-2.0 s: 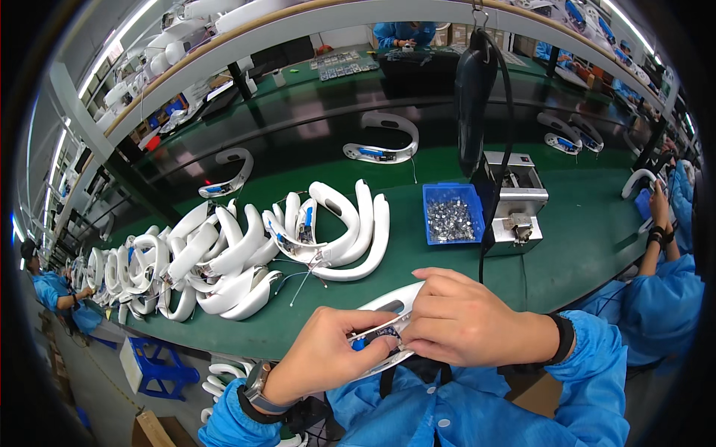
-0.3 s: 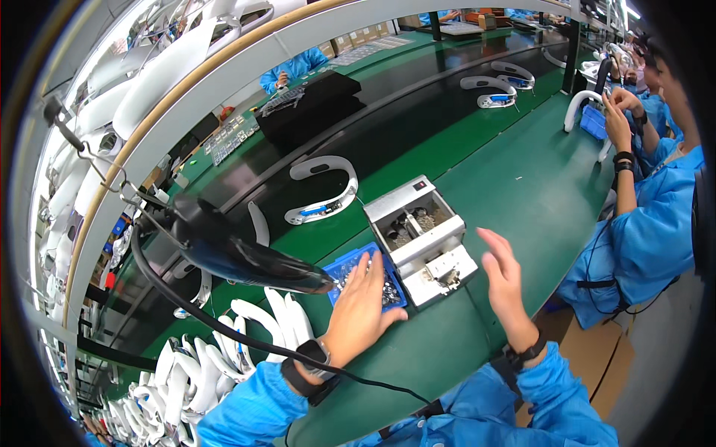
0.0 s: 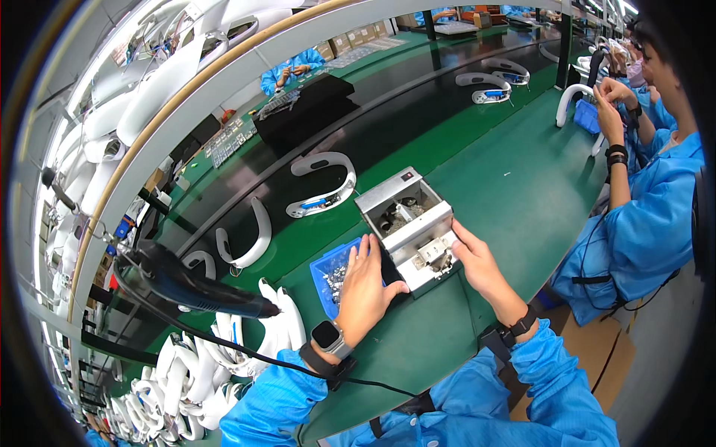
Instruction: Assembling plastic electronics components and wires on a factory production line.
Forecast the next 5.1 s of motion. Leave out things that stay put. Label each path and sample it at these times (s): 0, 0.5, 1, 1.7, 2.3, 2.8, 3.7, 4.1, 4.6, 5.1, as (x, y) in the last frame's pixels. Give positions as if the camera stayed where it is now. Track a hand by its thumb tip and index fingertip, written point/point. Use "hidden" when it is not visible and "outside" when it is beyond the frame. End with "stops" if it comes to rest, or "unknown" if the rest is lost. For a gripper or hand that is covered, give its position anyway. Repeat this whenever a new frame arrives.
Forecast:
white U-shaped plastic housing: (333, 188) (333, 188) (333, 188) (371, 168) (288, 186) (179, 353) (202, 381) (191, 387) stops
white U-shaped plastic housing: (204, 266) (204, 266) (204, 266) (204, 266) (204, 266) (204, 266) (204, 266) (204, 266) (288, 209) (266, 196)
left hand: (407, 289)/(372, 237) (373, 287)/(364, 249) (329, 225)/(327, 203) (398, 171)/(381, 172) (263, 219)/(263, 210) (176, 402)/(169, 390) (223, 416)/(220, 405) (208, 400)/(208, 387) (294, 201)/(285, 208) (255, 175)/(255, 178)
right hand: (454, 243)/(452, 221) (422, 201)/(421, 174) (423, 208)/(422, 179) (406, 321)/(397, 323) (412, 309)/(406, 313) (418, 300)/(412, 305) (425, 286)/(421, 292) (418, 293)/(413, 299) (401, 319)/(401, 320) (399, 314)/(397, 307)

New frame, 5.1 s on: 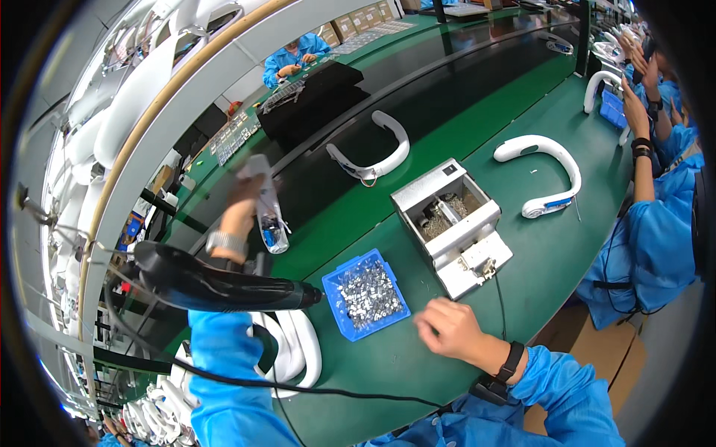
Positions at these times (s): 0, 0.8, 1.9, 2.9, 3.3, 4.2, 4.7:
white U-shaped plastic housing: (266, 207) (215, 350) (300, 325) (279, 330) (270, 356) (291, 373) (290, 394)
black electric screwdriver: (218, 285) (218, 285) (218, 285) (218, 285) (218, 285) (273, 279) (260, 234)
left hand: (254, 181)/(255, 183) (190, 333)/(203, 316) (282, 299)/(300, 288) (269, 323)/(286, 305) (270, 348)/(281, 335) (297, 359)/(300, 337) (299, 395)/(304, 363)
right hand: (418, 334)/(416, 327) (430, 351)/(431, 321) (402, 379)/(390, 348) (416, 317)/(416, 316) (404, 350)/(404, 347) (269, 412)/(246, 341) (350, 324)/(338, 291)

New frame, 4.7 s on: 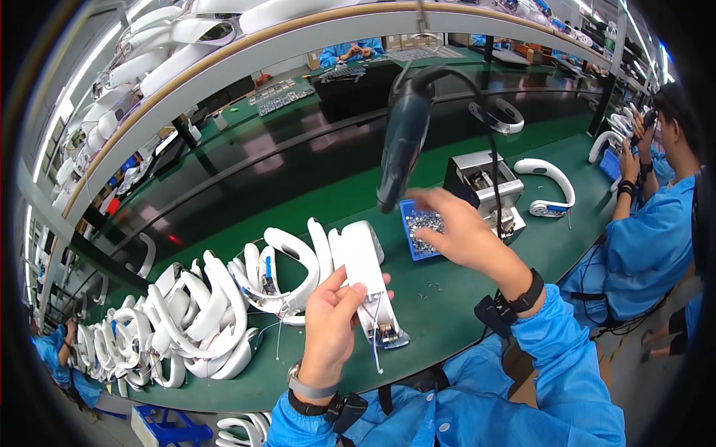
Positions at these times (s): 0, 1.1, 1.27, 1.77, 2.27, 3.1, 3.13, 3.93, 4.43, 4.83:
white U-shaped plastic housing: (365, 274) (383, 269) (386, 268) (389, 263) (392, 265) (388, 264) (388, 264) (380, 262) stops
left hand: (363, 284)/(367, 260) (385, 282)/(384, 258) (389, 281)/(385, 255) (391, 281)/(385, 256) (400, 287)/(390, 258) (395, 287)/(386, 258) (394, 287)/(386, 258) (385, 279)/(381, 252) (383, 276)/(354, 235) (378, 268)/(389, 264)
right hand: (421, 228)/(418, 200) (433, 243)/(434, 237) (433, 252)/(436, 245) (423, 297)/(423, 285) (418, 298)/(423, 289) (414, 292)/(418, 286) (414, 292)/(418, 285) (431, 250)/(430, 250) (437, 279)/(441, 277) (402, 264)/(409, 258)

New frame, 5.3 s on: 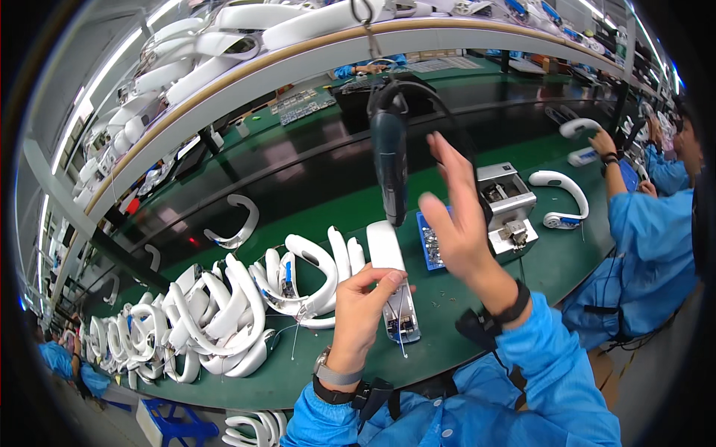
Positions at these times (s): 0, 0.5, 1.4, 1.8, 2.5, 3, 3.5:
white U-shaped plastic housing: (388, 268) (390, 266) (396, 290) (392, 288) (404, 306) (407, 307) (395, 269)
black electric screwdriver: (389, 154) (471, 144) (410, 144) (402, 162) (419, 190) (414, 193) (473, 181)
left hand: (400, 278)/(403, 275) (397, 278)/(403, 280) (398, 278)/(401, 281) (390, 285)/(370, 245) (404, 284)/(382, 243) (404, 281)/(386, 243) (401, 285)/(397, 253)
right hand: (422, 199)/(431, 151) (418, 166)/(423, 99) (358, 179)/(365, 121) (426, 150)/(359, 151) (519, 161)/(367, 194) (486, 184)/(360, 209) (496, 174)/(442, 158)

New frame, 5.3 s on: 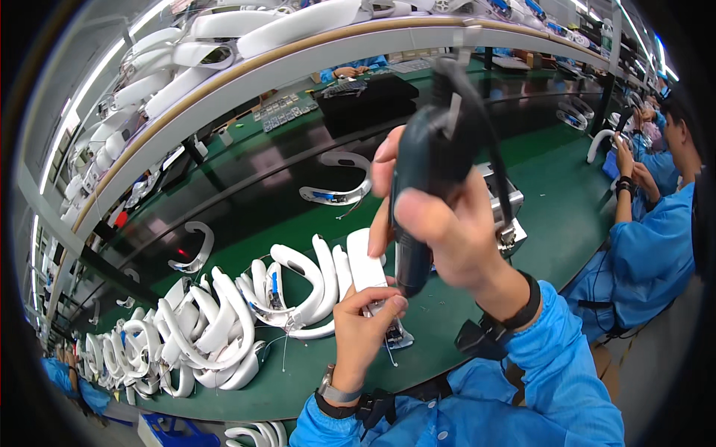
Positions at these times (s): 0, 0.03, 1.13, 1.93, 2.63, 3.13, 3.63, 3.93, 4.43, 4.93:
white U-shaped plastic housing: (369, 274) (370, 273) (374, 273) (363, 283) (368, 302) (386, 306) (408, 163) (376, 168) (411, 166) (411, 166)
white U-shaped plastic housing: (201, 250) (201, 250) (201, 250) (201, 250) (201, 250) (201, 250) (201, 250) (201, 250) (201, 250) (338, 153)
black electric screwdriver: (427, 184) (437, 188) (455, 193) (435, 205) (387, 214) (381, 205) (492, 160) (363, 172) stops
left hand: (402, 302)/(399, 297) (402, 302)/(399, 296) (401, 297)/(404, 296) (402, 298)/(394, 268) (402, 295)/(394, 265) (391, 294)/(395, 269) (395, 197)/(389, 188) (348, 189)/(353, 186) (321, 202)/(315, 188) (295, 194)/(288, 193)
right hand: (392, 206)/(376, 148) (401, 210)/(386, 145) (403, 236)/(400, 156) (539, 190)/(395, 159) (452, 209)/(333, 203) (451, 179)/(329, 198) (509, 171)/(483, 138) (462, 244)/(470, 209) (425, 295)/(423, 293) (444, 274)/(443, 274)

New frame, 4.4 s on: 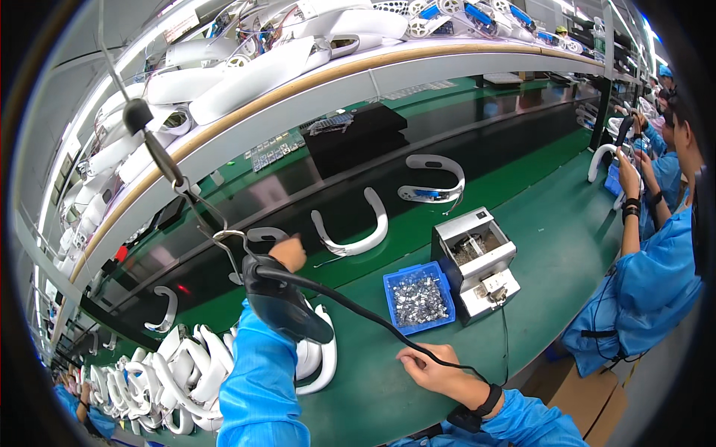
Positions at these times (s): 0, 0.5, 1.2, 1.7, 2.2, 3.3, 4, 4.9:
white U-shaped plastic housing: (264, 238) (269, 239) (314, 370) (322, 375) (344, 365) (339, 360) (332, 359) (339, 367)
left hand: (302, 255)/(296, 240) (275, 247)/(269, 246) (309, 384)/(318, 362) (323, 380)/(325, 347) (364, 387)/(369, 374) (352, 376)/(358, 375) (351, 378)/(357, 374) (342, 373)/(353, 380)
right hand: (404, 360)/(403, 358) (426, 334)/(424, 335) (412, 353)/(416, 352) (437, 335)/(440, 337) (366, 386)/(371, 378) (407, 311)/(411, 308) (484, 226)/(485, 225) (375, 384)/(374, 381)

